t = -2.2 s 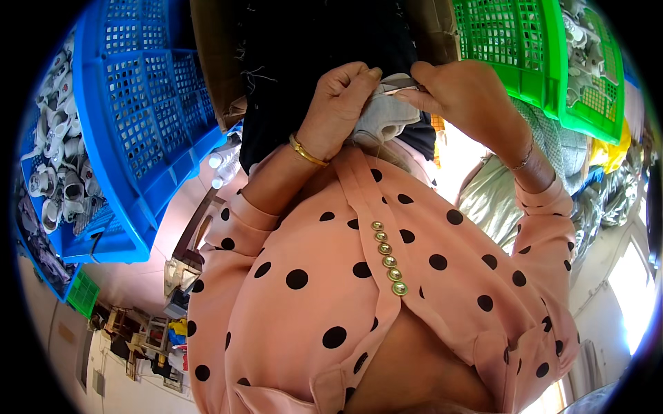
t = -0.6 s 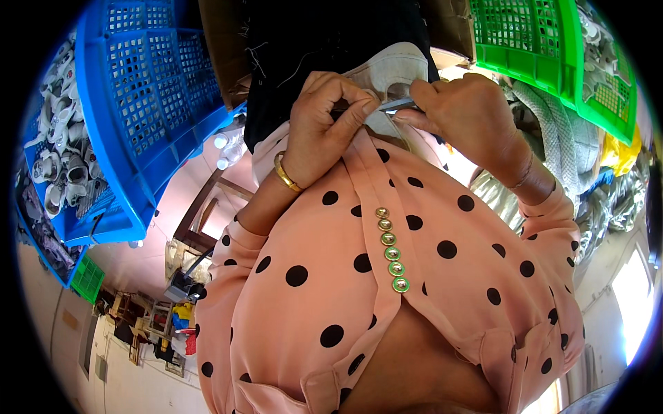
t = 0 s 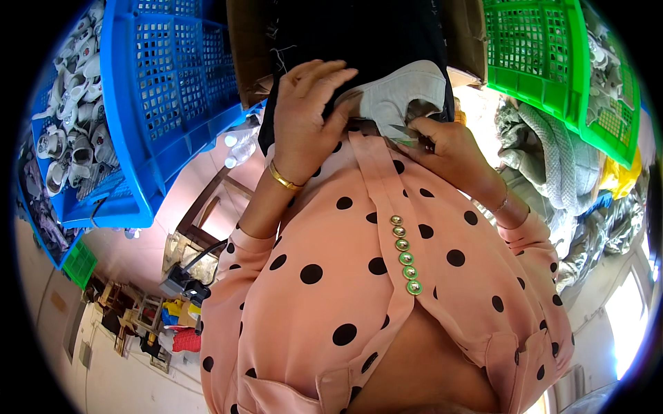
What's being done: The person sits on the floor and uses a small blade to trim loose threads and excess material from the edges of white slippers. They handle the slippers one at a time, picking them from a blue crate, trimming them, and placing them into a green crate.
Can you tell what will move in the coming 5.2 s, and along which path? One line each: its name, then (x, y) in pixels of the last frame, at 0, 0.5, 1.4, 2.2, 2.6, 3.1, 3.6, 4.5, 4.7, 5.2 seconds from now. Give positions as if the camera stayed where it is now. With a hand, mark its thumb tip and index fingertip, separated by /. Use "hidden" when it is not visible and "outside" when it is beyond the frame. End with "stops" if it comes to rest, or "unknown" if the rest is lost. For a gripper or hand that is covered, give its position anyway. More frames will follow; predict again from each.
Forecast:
white child's shoe upper with strap and tractor print: (398, 99) (400, 100) (393, 109) stops
small metal thread snips: (412, 136) (417, 141) (401, 80) (402, 78) (398, 80) (389, 83) (392, 77) (389, 81) (386, 83) (384, 85)
left hand: (347, 100)/(353, 73) (367, 94)/(371, 84) (366, 95)/(366, 86) (371, 94)/(379, 82) (368, 97)/(358, 81) (376, 106)/(368, 90) (373, 109)/(367, 91) (374, 93)/(363, 89) (374, 94)/(363, 90) (364, 87)/(355, 87)
right hand: (401, 150)/(414, 133) (410, 152)/(416, 140) (409, 90)/(433, 76) (406, 90)/(437, 75) (409, 90)/(433, 74) (396, 93)/(418, 72) (398, 87)/(422, 66) (400, 91)/(419, 68) (395, 92)/(416, 67) (392, 91)/(414, 70)

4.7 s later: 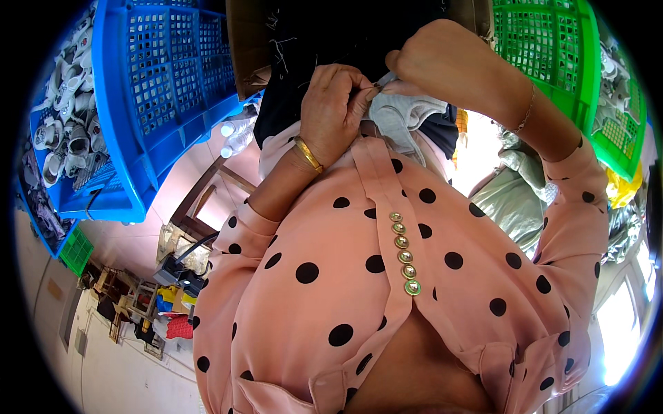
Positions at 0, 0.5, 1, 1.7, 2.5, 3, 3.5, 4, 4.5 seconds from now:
white child's shoe upper with strap and tractor print: (398, 112) (397, 110) (399, 106) (409, 107) (377, 47) (334, 21) (388, 108) (381, 101) (376, 103)
small metal thread snips: (386, 80) (384, 82) (414, 70) (448, 105) (433, 70) (432, 12) (434, 39) (426, 60) (417, 46)
left hand: (374, 90)/(363, 86) (364, 83)/(354, 83) (363, 92)/(360, 86) (381, 97)/(403, 83) (354, 102)/(366, 77) (377, 51)/(374, 36) (383, 60)/(392, 61) (386, 55)/(394, 59) (331, 31)/(350, 51)
right hand: (395, 91)/(419, 65) (392, 89)/(417, 68) (414, 86)/(443, 70) (422, 123)/(430, 125) (403, 86)/(401, 85) (398, 32)/(418, 13) (419, 51)/(441, 45) (423, 72)/(468, 71) (395, 56)/(417, 61)

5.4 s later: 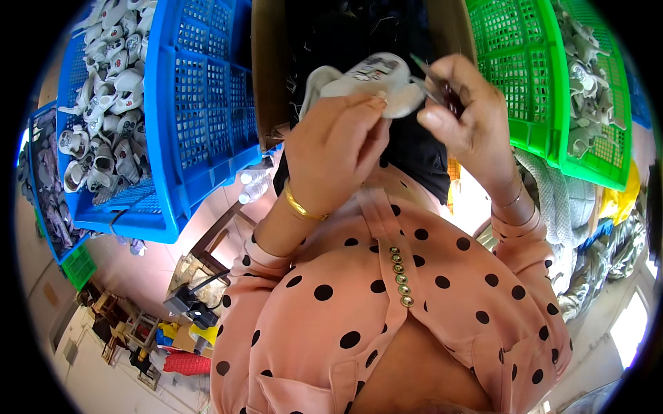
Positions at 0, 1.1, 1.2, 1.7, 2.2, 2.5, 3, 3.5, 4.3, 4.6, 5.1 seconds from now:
white child's shoe upper with strap and tractor print: (369, 87) (388, 156) (390, 161) (392, 167) (396, 171) (401, 157) (382, 165) (377, 180) (377, 186) (377, 190) (379, 194)
small metal thread snips: (437, 87) (446, 96) (441, 95) (432, 101) (433, 90) (439, 90) (443, 91) (428, 106) (433, 122) (430, 124) (426, 135)
left hand: (383, 121)/(380, 106) (384, 109)/(385, 96) (386, 111)/(389, 96) (390, 121)/(393, 102) (399, 131)/(396, 119) (370, 113)/(376, 93) (388, 129)/(388, 109) (391, 141)/(397, 118) (393, 149)/(396, 131) (390, 150)/(395, 133) (396, 157)/(397, 138)
right hand: (401, 112)/(430, 87) (429, 118)/(479, 107) (425, 114)/(474, 105) (422, 117)/(473, 114) (403, 103)/(417, 105) (409, 105)/(415, 121) (422, 107)/(449, 85) (423, 125)/(468, 111) (429, 138)/(469, 125) (430, 142)/(466, 131) (426, 151)/(460, 141)

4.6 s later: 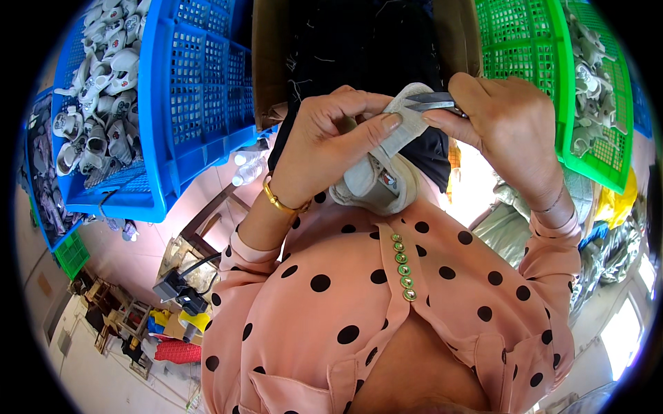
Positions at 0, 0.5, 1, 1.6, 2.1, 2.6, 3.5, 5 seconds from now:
small metal thread snips: (437, 101) (432, 113) (426, 113) (437, 106) (430, 112) (434, 80) (442, 86) (422, 112)
left hand: (394, 125)/(400, 109) (400, 133)/(402, 115) (399, 134)/(401, 116) (398, 132)/(402, 119) (398, 138)/(407, 122) (395, 135)/(402, 120) (394, 116)/(392, 102) (394, 135)/(401, 121)
right hand: (436, 120)/(475, 110) (432, 129)/(468, 120) (425, 131)/(461, 121) (429, 125)/(470, 114) (426, 129)/(465, 113) (432, 109)/(452, 103) (415, 99)/(414, 114) (420, 125)/(457, 114)

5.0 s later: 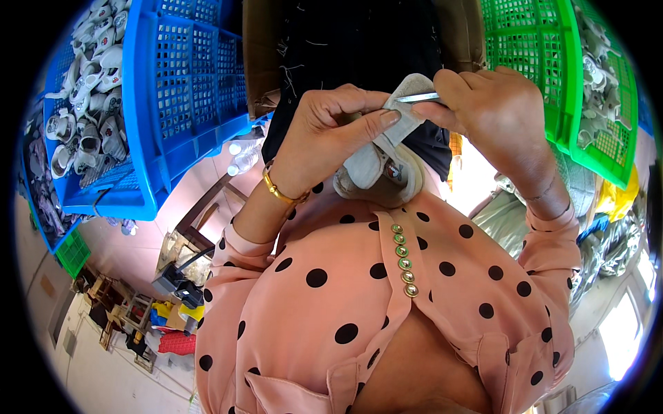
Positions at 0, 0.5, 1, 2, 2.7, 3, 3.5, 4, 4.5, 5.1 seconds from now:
white child's shoe upper with strap and tractor print: (383, 157) (383, 148) (371, 146) (366, 148) (369, 150) (370, 149) (384, 145) (383, 143) (387, 135) (382, 125)
small metal thread snips: (423, 98) (432, 89) (405, 97) (391, 112) (388, 114) (390, 112) (404, 96) (413, 99) (415, 79) (413, 88)
left hand: (392, 123)/(399, 107) (386, 97)/(390, 93) (362, 82)/(368, 93) (365, 103)/(364, 111) (369, 105)/(367, 113) (369, 104)/(369, 114) (369, 120)/(363, 116) (352, 98)/(348, 76) (364, 96)/(367, 88) (329, 70)/(337, 65)
right hand: (421, 111)/(460, 101) (402, 102)/(402, 99) (385, 109)/(390, 105) (390, 125)/(427, 112) (389, 124)/(423, 113) (391, 122)/(421, 112) (384, 109)/(381, 105) (392, 109)/(384, 111) (395, 96)/(385, 100) (392, 100)/(402, 97)

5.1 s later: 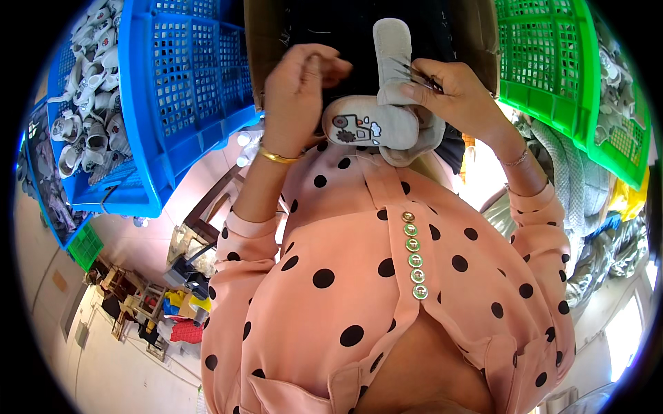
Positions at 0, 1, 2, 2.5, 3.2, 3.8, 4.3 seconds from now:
white child's shoe upper with strap and tractor print: (390, 116) (391, 85) (410, 77) (395, 124) (395, 122) (400, 122) (406, 122)
small metal thread snips: (422, 77) (443, 88) (469, 75) (442, 86) (449, 76) (442, 87) (435, 81)
left hand: (331, 59)/(341, 54) (307, 85)/(271, 59) (411, 133)/(394, 113) (395, 97)/(404, 84) (407, 88)/(403, 85) (410, 91)/(410, 85) (410, 92)/(410, 85)
right hand: (400, 89)/(411, 86) (429, 88)/(434, 92) (443, 83)/(451, 72) (439, 98)/(442, 97) (444, 88)/(467, 83) (456, 96)/(473, 91) (465, 88)/(464, 83)

